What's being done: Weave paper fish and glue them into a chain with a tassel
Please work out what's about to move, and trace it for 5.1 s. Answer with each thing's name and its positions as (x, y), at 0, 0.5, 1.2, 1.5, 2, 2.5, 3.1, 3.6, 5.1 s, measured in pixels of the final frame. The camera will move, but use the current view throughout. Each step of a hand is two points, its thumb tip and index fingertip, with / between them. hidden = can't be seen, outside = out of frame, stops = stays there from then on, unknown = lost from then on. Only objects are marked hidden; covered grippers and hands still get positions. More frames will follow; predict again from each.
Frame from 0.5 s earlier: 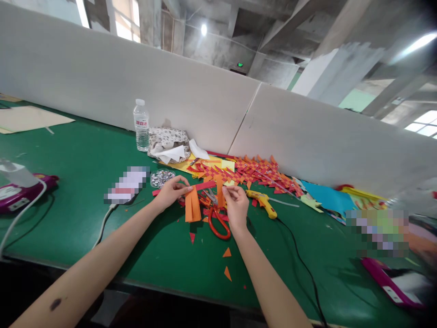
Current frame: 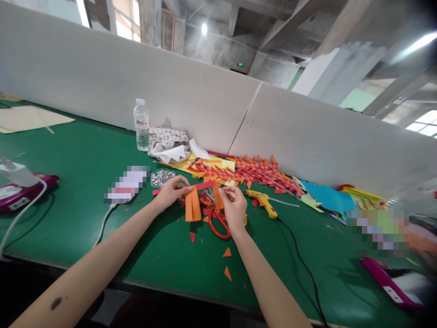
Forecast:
red and orange paper weave: (193, 200) (195, 201) (197, 201) (202, 206) (203, 205) (203, 204) (205, 206) (199, 202) (205, 204)
folded orange paper strip: (218, 197) (206, 204) (203, 205) (204, 211) (206, 210) (206, 209) (207, 211) (202, 209) (213, 208)
left hand: (194, 187)/(188, 186) (194, 188)/(187, 186) (196, 189)/(187, 186) (202, 194)/(193, 191) (201, 196)/(196, 189) (200, 191)/(198, 195) stops
right hand: (222, 189)/(224, 190) (209, 195)/(212, 192) (204, 196)/(214, 195) (204, 196)/(212, 194) (207, 194)/(214, 192) (207, 194)/(213, 192) (206, 195)/(208, 195) (205, 196)/(216, 195) (206, 196)/(218, 194)

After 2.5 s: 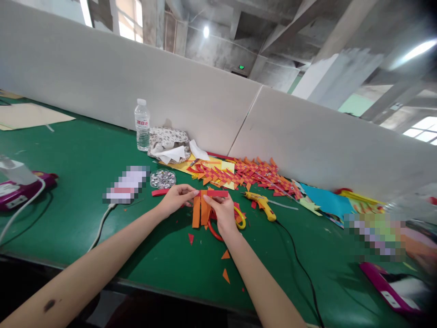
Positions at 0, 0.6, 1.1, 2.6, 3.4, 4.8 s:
red and orange paper weave: (202, 205) (204, 207) (198, 204) (204, 206) (203, 207) (185, 174)
folded orange paper strip: (206, 210) (207, 213) (201, 210) (212, 209) (210, 212) (193, 171)
left hand: (200, 192)/(197, 196) (201, 196)/(199, 195) (198, 190)/(196, 192) (199, 194)/(199, 193) (199, 193)/(198, 194) (176, 170)/(177, 168)
right hand: (206, 195)/(212, 194) (205, 196)/(208, 196) (205, 198)/(215, 196) (206, 197)/(217, 195) (206, 197)/(215, 196) (214, 191)/(215, 195)

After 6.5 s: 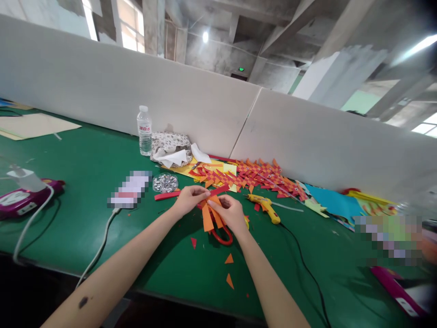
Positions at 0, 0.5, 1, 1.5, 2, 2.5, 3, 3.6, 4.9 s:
red and orange paper weave: (210, 209) (197, 180) (220, 199) (221, 196) (220, 197) (211, 187) (211, 190) (210, 192) (208, 194)
left hand: (213, 196)/(210, 194) (190, 177)/(189, 178) (206, 191)/(206, 189) (206, 191)/(200, 191) (211, 200)/(212, 192) (206, 194)/(204, 185) (207, 197)/(206, 187) (205, 200)/(205, 189) (205, 198)/(207, 192)
right hand: (211, 202)/(214, 202) (232, 190)/(229, 193) (207, 200)/(208, 195) (218, 195)/(217, 191) (216, 196)/(217, 191) (227, 191)/(227, 193) (229, 191)/(232, 193) (224, 198)/(222, 194) (217, 196)/(215, 199)

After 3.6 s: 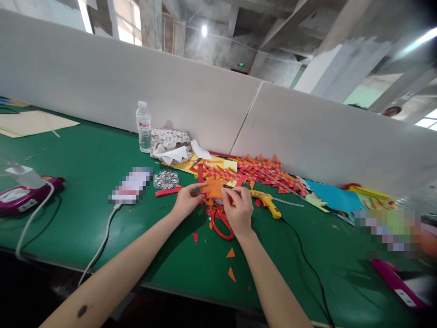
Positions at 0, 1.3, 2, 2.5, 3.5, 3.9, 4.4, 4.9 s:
red and orange paper weave: (211, 188) (209, 189) (211, 191) (216, 193) (206, 195) (205, 194) (203, 192) (193, 179)
folded red paper strip: hidden (215, 206) (220, 203) (218, 203) (214, 202) (214, 201) (218, 190) (230, 185)
left hand: (206, 196)/(206, 185) (206, 193)/(208, 188) (211, 197)/(212, 188) (211, 198)/(214, 189) (214, 200)/(211, 197) (210, 194)/(211, 197) (207, 191)/(206, 197) (190, 176)/(192, 178)
right hand: (225, 193)/(223, 190) (219, 191)/(217, 195) (227, 189)/(221, 193) (230, 187)/(231, 193) (220, 191)/(215, 195) (217, 192)/(214, 193) (213, 197)/(219, 186) (227, 188)/(227, 190)

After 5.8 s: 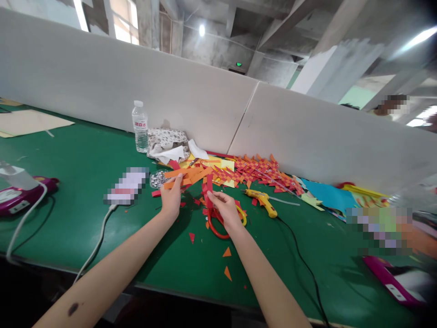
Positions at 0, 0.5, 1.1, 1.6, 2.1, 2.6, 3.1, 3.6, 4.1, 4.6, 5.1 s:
red and orange paper weave: (184, 176) (200, 185) (198, 187) (203, 190) (203, 189) (206, 185) (206, 187) (205, 189) (202, 188) (204, 185) (191, 178)
folded red paper strip: (208, 189) (209, 191) (211, 187) (216, 185) (216, 180) (210, 180) (210, 182) (207, 180) (204, 179) hidden hidden
left hand: (182, 174)/(185, 175) (200, 184)/(202, 187) (200, 185)/(202, 190) (207, 189)/(208, 194) (186, 175)/(206, 185) (205, 191)/(196, 171) (207, 193)/(204, 182) (207, 191)/(206, 191) (206, 189)/(205, 189) (206, 189)/(203, 191) (194, 180)/(192, 179)
right hand: (209, 193)/(209, 194) (208, 194)/(208, 198) (216, 190)/(213, 196) (217, 189)/(217, 192) (215, 192)/(221, 185) (214, 192)/(223, 187) (214, 192)/(219, 189) (211, 193)/(216, 192) (208, 197)/(215, 190) (210, 195)/(214, 189) (208, 198)/(208, 196)

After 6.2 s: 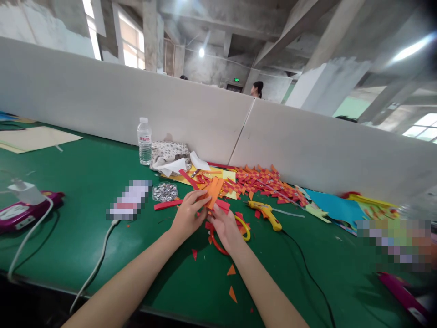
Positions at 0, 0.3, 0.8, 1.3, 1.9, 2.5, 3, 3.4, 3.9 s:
red and orange paper weave: (212, 193) (216, 195) (221, 192) (214, 201) (211, 200) (215, 210) (215, 214) (214, 211) (206, 206)
left hand: (205, 208)/(213, 198) (207, 215)/(219, 203) (198, 194)/(191, 186) (211, 210)/(211, 204) (212, 212)/(209, 203) (213, 223)/(213, 211) (212, 226)/(213, 214) (208, 211)/(209, 207) (198, 198)/(203, 203)
right hand: (215, 205)/(216, 200) (217, 203)/(218, 200) (224, 200)/(226, 199) (212, 205)/(213, 205) (214, 206)/(219, 199) (217, 204)/(223, 187) (214, 206)/(219, 192) (218, 210)/(213, 205) (210, 217)/(203, 213)

